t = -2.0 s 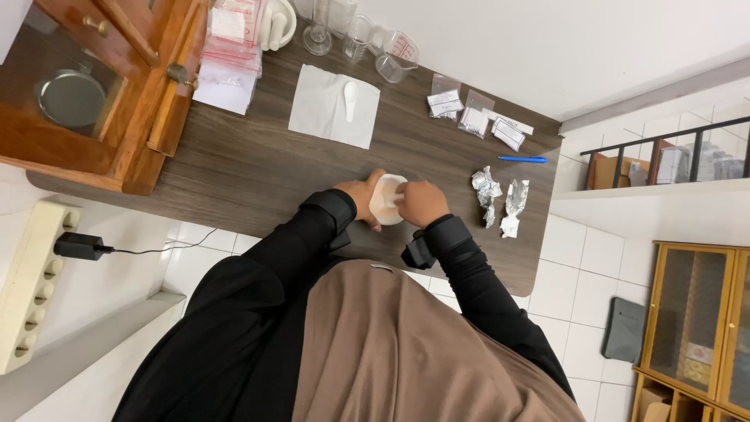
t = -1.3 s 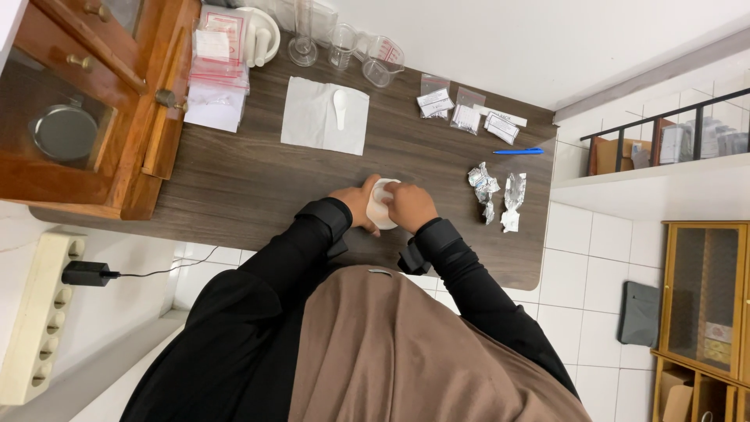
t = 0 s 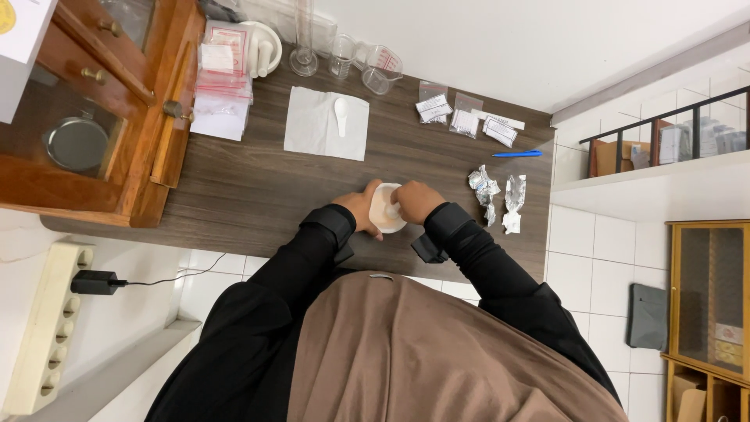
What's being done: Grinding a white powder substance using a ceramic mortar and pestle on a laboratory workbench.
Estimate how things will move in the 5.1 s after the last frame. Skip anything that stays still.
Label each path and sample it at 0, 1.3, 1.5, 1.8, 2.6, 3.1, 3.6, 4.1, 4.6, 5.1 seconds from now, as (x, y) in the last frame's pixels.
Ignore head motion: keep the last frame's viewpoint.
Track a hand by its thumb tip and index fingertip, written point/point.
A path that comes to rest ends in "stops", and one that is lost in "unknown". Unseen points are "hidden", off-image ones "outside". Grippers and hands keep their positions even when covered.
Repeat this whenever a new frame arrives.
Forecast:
right hand: (400, 209)/(397, 202) (383, 212)/(381, 204) (381, 209)/(380, 200) (390, 208)/(392, 197) (387, 213)/(385, 208) (385, 212)/(383, 196) (391, 197)/(395, 200) (386, 215)/(384, 206) (383, 207)/(386, 194) (392, 218)/(390, 210)

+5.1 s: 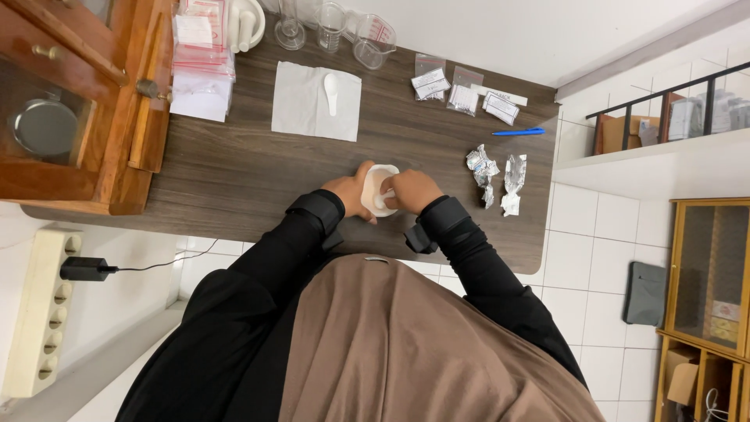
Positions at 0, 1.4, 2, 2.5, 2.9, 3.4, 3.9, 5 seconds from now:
right hand: (387, 202)/(384, 194) (386, 187)/(389, 177) (387, 191)/(388, 182) (380, 189)/(380, 178) (391, 187)/(396, 181) (388, 195)/(392, 187) (374, 199)/(378, 192) (374, 191)/(374, 182)

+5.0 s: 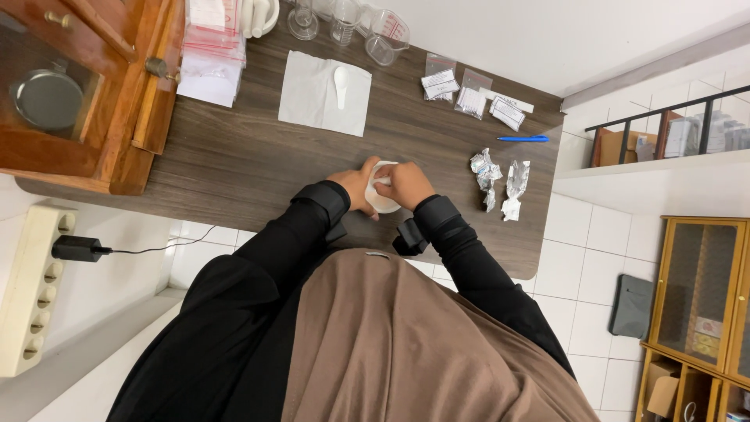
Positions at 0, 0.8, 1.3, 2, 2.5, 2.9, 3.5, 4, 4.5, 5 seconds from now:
right hand: (376, 186)/(377, 177) (381, 180)/(384, 173) (377, 187)/(381, 177) (393, 189)/(397, 179) (385, 188)/(384, 172) (380, 186)/(377, 173) (379, 198)/(374, 189) (384, 182)/(381, 172) (397, 184)/(396, 180) (393, 193)/(391, 187)

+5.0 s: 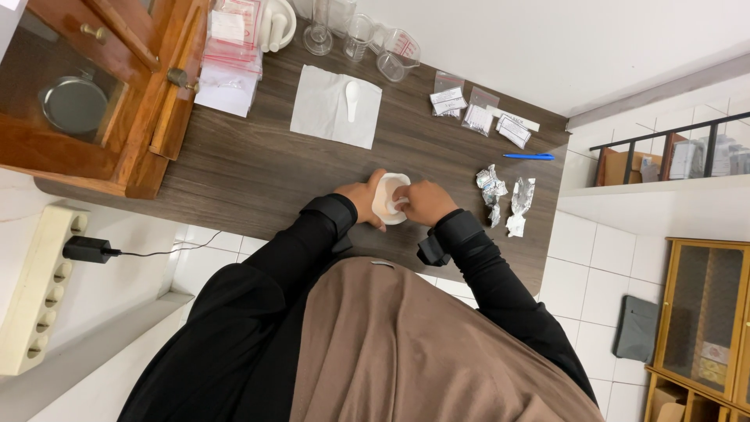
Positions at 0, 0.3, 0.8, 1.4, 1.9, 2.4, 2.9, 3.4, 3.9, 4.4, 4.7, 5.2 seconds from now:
small white ceramic pestle: (400, 203) (392, 206) (396, 204) (388, 200) (398, 202) (389, 204) (394, 195) (392, 199) (386, 189) (402, 193) (393, 187) (400, 193)
right hand: (398, 205)/(396, 200) (389, 211)/(386, 203) (394, 207)/(391, 202) (383, 205)/(382, 201) (395, 205)/(393, 200) (388, 208)/(385, 201) (394, 198)/(392, 192) (390, 202)/(389, 195) (383, 190)/(385, 186) (405, 197)/(403, 193) (393, 191)/(390, 183) (397, 197)/(395, 194)

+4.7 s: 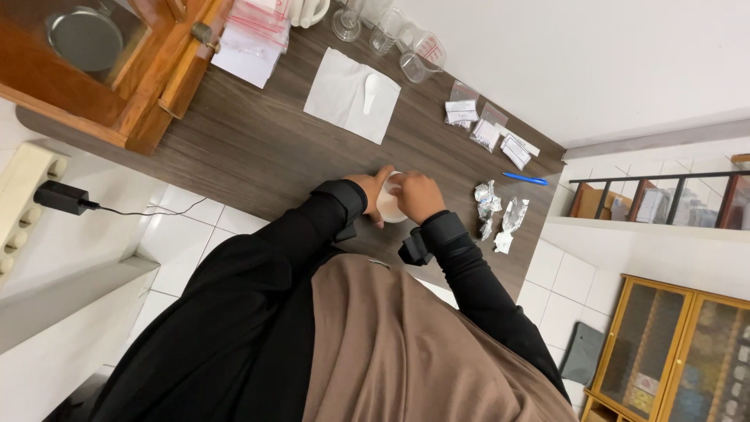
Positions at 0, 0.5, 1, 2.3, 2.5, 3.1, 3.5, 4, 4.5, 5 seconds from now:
small white ceramic pestle: (394, 186) (400, 194) (405, 186) (395, 202) (397, 195) (400, 201) (398, 196) (397, 202) (395, 201) (389, 196)
right hand: (393, 191)/(391, 183) (396, 198)/(394, 194) (402, 190)/(403, 184) (392, 209)/(395, 200) (395, 201)/(398, 191) (395, 205)/(401, 197) (395, 200)/(401, 193) (395, 206)/(397, 199) (391, 206)/(393, 200) (384, 202)/(387, 196)

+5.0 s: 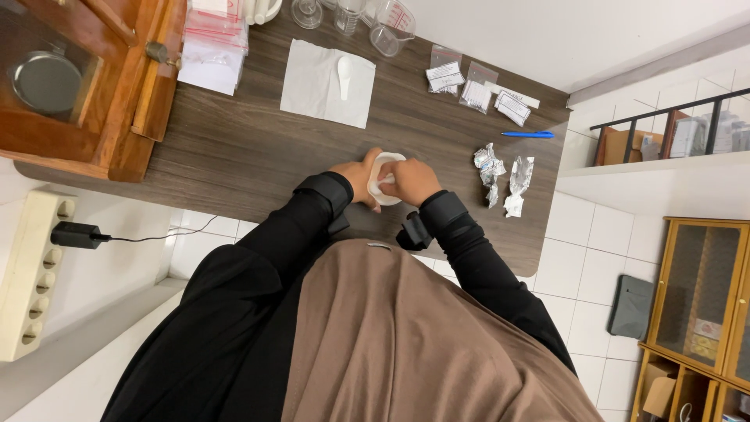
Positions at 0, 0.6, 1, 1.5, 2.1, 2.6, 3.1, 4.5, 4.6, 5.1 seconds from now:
right hand: (381, 186)/(384, 179) (385, 173)/(384, 164) (378, 179)/(377, 171) (389, 188)/(387, 183) (388, 172)/(388, 164) (383, 178)/(380, 170) (386, 186)/(383, 177) (385, 179)/(386, 169) (382, 187)/(387, 180) (390, 178)/(394, 169)

